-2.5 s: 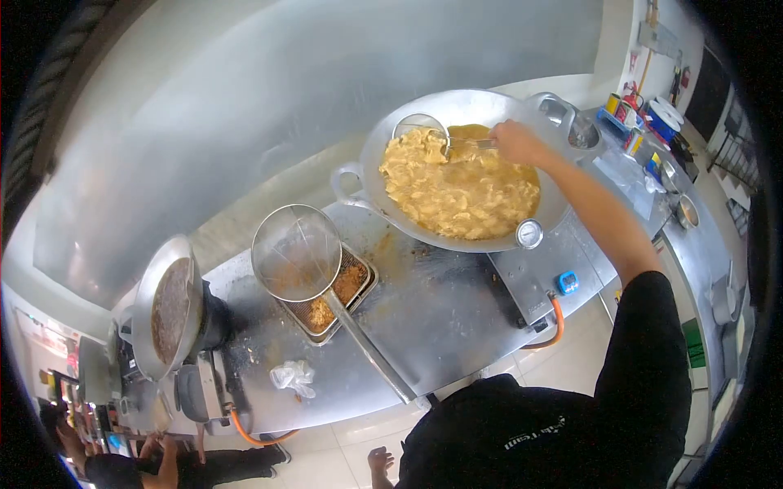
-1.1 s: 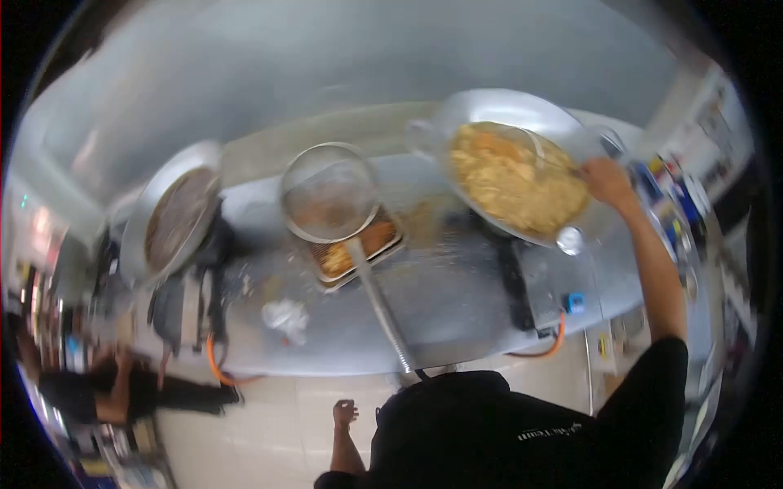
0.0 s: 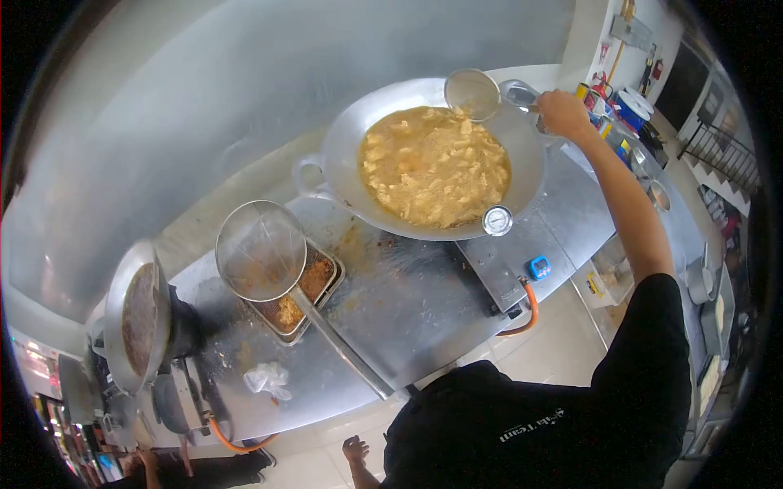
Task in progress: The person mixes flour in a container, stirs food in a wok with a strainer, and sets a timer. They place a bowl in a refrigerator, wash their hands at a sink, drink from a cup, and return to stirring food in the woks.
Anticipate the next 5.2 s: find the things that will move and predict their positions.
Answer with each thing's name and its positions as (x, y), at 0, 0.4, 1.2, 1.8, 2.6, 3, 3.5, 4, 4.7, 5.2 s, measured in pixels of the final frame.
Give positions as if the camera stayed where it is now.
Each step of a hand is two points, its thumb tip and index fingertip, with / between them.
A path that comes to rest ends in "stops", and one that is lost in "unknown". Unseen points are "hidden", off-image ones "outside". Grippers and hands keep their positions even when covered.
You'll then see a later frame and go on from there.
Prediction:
small fine-mesh skimmer with wire handle: (475, 97) (432, 97) (217, 287) (259, 272) (306, 328) (98, 329) (113, 334) (109, 376) (106, 366) (125, 290)
left hand: (357, 437)/(356, 437) (320, 442)/(323, 444) (207, 437)/(209, 437) (201, 430)/(210, 431) (198, 432)/(212, 434) (219, 456)/(222, 458) outside (237, 475)/(241, 475) (245, 465)/(249, 466) (261, 448)/(267, 450)
right hand: (550, 115)/(550, 110) (525, 117)/(528, 123) (277, 274)/(273, 267) (340, 305)/(340, 296) (380, 399)/(379, 397) (153, 380)/(149, 364) (128, 347)/(130, 343) (123, 379)/(124, 374) (128, 372)/(131, 368) (153, 318)/(162, 302)

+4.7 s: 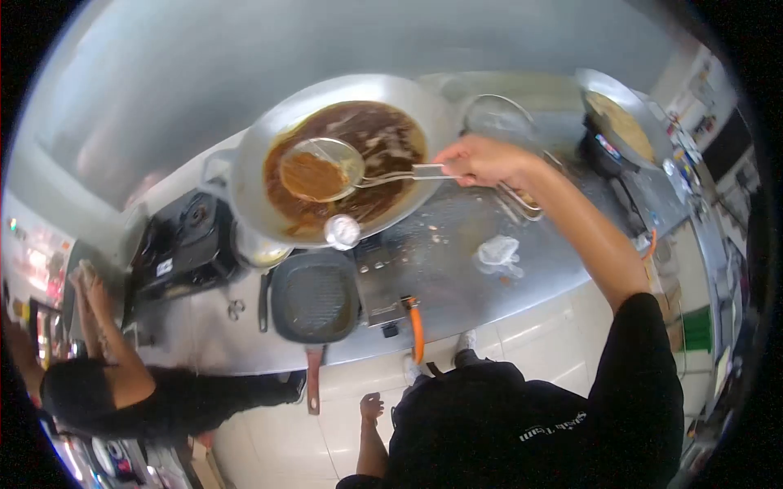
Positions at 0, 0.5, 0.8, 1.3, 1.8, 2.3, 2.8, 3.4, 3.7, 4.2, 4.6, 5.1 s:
small fine-mesh skimmer with wire handle: (327, 170) (526, 74) (558, 140) (546, 163) (537, 82) (361, 89) (285, 171) (293, 206) (396, 101) (548, 136) (547, 161) (422, 46)
left hand: (378, 394)/(379, 395) (523, 322)/(511, 333) (605, 248)/(599, 259) (607, 217)/(603, 217) (540, 287)/(541, 284) (398, 428)/(405, 430) (391, 429)/(394, 429) (377, 345)/(393, 341) (384, 334)/(402, 329) (384, 329)/(403, 328) (384, 330)/(404, 328) (366, 382)/(375, 379)
right hand: (449, 170)/(435, 170) (602, 113)/(592, 108) (613, 174)/(608, 168) (614, 210)/(604, 191) (600, 152)/(589, 140) (424, 89)/(421, 89) (359, 172)/(344, 170) (423, 187)/(401, 185) (519, 127)/(504, 117) (616, 181)/(605, 168) (612, 214)/(602, 196) (526, 82)/(515, 67)

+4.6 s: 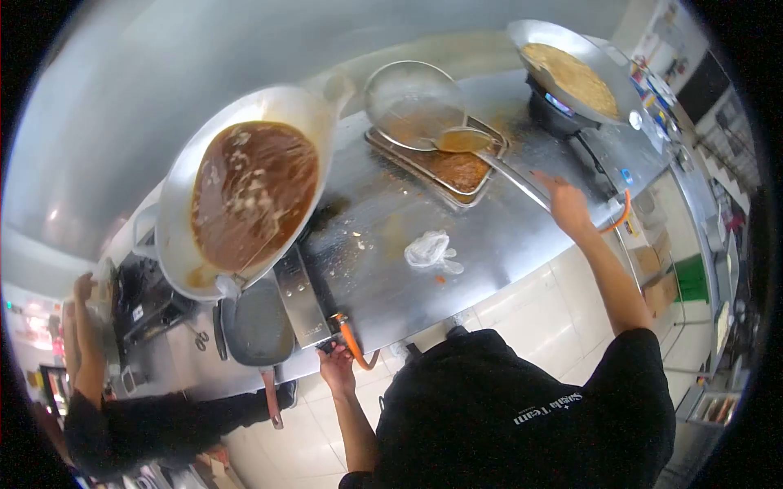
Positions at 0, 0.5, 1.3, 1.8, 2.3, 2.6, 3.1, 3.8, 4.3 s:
small fine-mesh skimmer with wire handle: (465, 142) (255, 68) (239, 261) (195, 278) (251, 111) (414, 53) (460, 149) (226, 90) (250, 192)
left hand: (316, 350)/(334, 346) (314, 397)/(324, 393) (368, 432)/(376, 430) (353, 409)/(358, 409) (362, 410)/(367, 411) (361, 393)/(366, 395) (360, 391)/(365, 393) (361, 410)/(367, 410) (369, 432)/(373, 431)
right hand: (559, 193)/(542, 173) (383, 65)/(370, 49) (257, 240)/(249, 234) (289, 249)/(275, 243) (388, 115)/(377, 103) (517, 110)/(506, 90) (548, 212)/(532, 188) (334, 79)/(320, 67) (267, 189)/(266, 186)

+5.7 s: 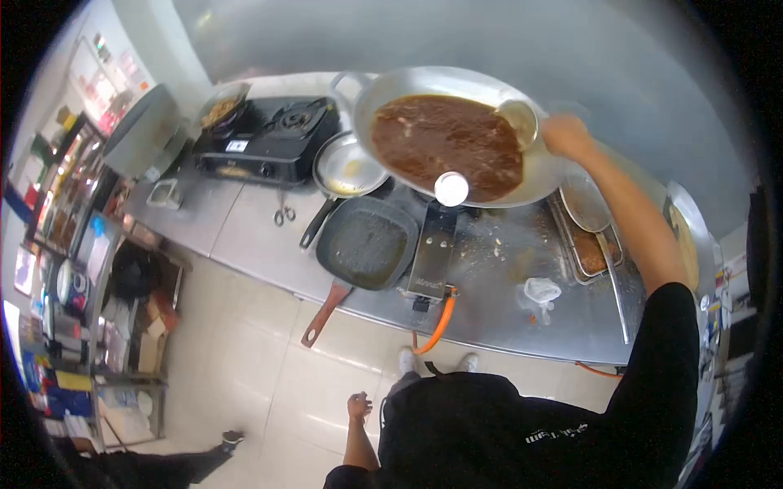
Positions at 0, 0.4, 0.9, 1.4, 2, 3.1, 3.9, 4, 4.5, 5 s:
small fine-mesh skimmer with wire handle: (517, 126) (493, 178) (440, 157) (478, 101) (612, 108) (590, 72) (478, 157) (473, 159) (416, 151) (510, 95)
left hand: (364, 392)/(366, 396) (363, 399)/(364, 401) (358, 373)/(360, 377) (355, 382)/(357, 386) (367, 368)/(368, 371) (368, 390)/(370, 393) (362, 425)/(367, 426) (362, 422)/(367, 424) (358, 387)/(360, 391) (354, 379)/(354, 381)
right hand: (558, 140)/(555, 138) (524, 174)/(508, 168) (557, 202)/(538, 187) (557, 138)/(545, 129) (653, 177)/(650, 174) (635, 173)/(631, 162) (507, 147)/(510, 146) (500, 155)/(503, 157) (522, 180)/(525, 186) (573, 128)/(571, 126)

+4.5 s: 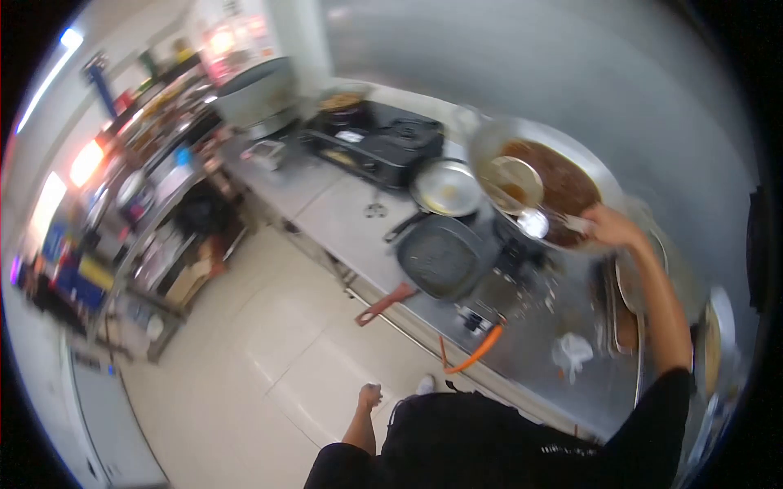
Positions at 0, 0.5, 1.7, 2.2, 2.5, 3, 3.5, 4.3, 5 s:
small fine-mesh skimmer with wire handle: (515, 185) (595, 162) (532, 190) (620, 179) (587, 216) (519, 161) (571, 130) (552, 200) (611, 168)
left hand: (380, 386)/(380, 390) (380, 377)/(378, 380) (390, 372)/(387, 375) (388, 367)/(387, 369) (379, 376)/(378, 379) (375, 387)/(375, 389) (385, 392)/(384, 395) (422, 373)/(421, 378) (401, 392)/(402, 396)
right hand: (589, 230)/(590, 235) (637, 200)/(636, 199) (592, 245)/(587, 241) (635, 204)/(637, 205) (595, 209)/(596, 211) (558, 172)/(553, 172) (612, 164)/(610, 164) (595, 229)/(584, 224) (647, 197)/(646, 196)

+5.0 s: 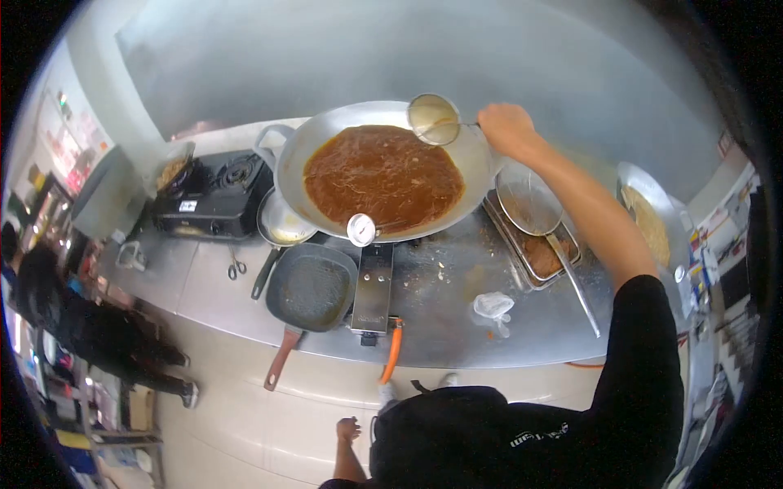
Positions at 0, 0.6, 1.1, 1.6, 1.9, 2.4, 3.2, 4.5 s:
small fine-mesh skimmer with wire handle: (436, 120) (393, 188) (312, 189) (431, 117) (444, 169) (372, 204) (580, 166) (684, 237)
left hand: (354, 418)/(358, 420) (342, 423)/(342, 425) (344, 413)/(342, 416) (341, 414)/(339, 415) (349, 428)/(351, 431) (337, 413)/(336, 414) (351, 401)/(347, 402) (500, 388)/(495, 389)
right hand: (494, 131)/(493, 129) (413, 177)/(405, 175) (394, 192)/(392, 188) (491, 127)/(487, 127) (475, 166)/(474, 166) (448, 212)/(436, 212) (608, 255)/(608, 245) (690, 254)/(689, 251)

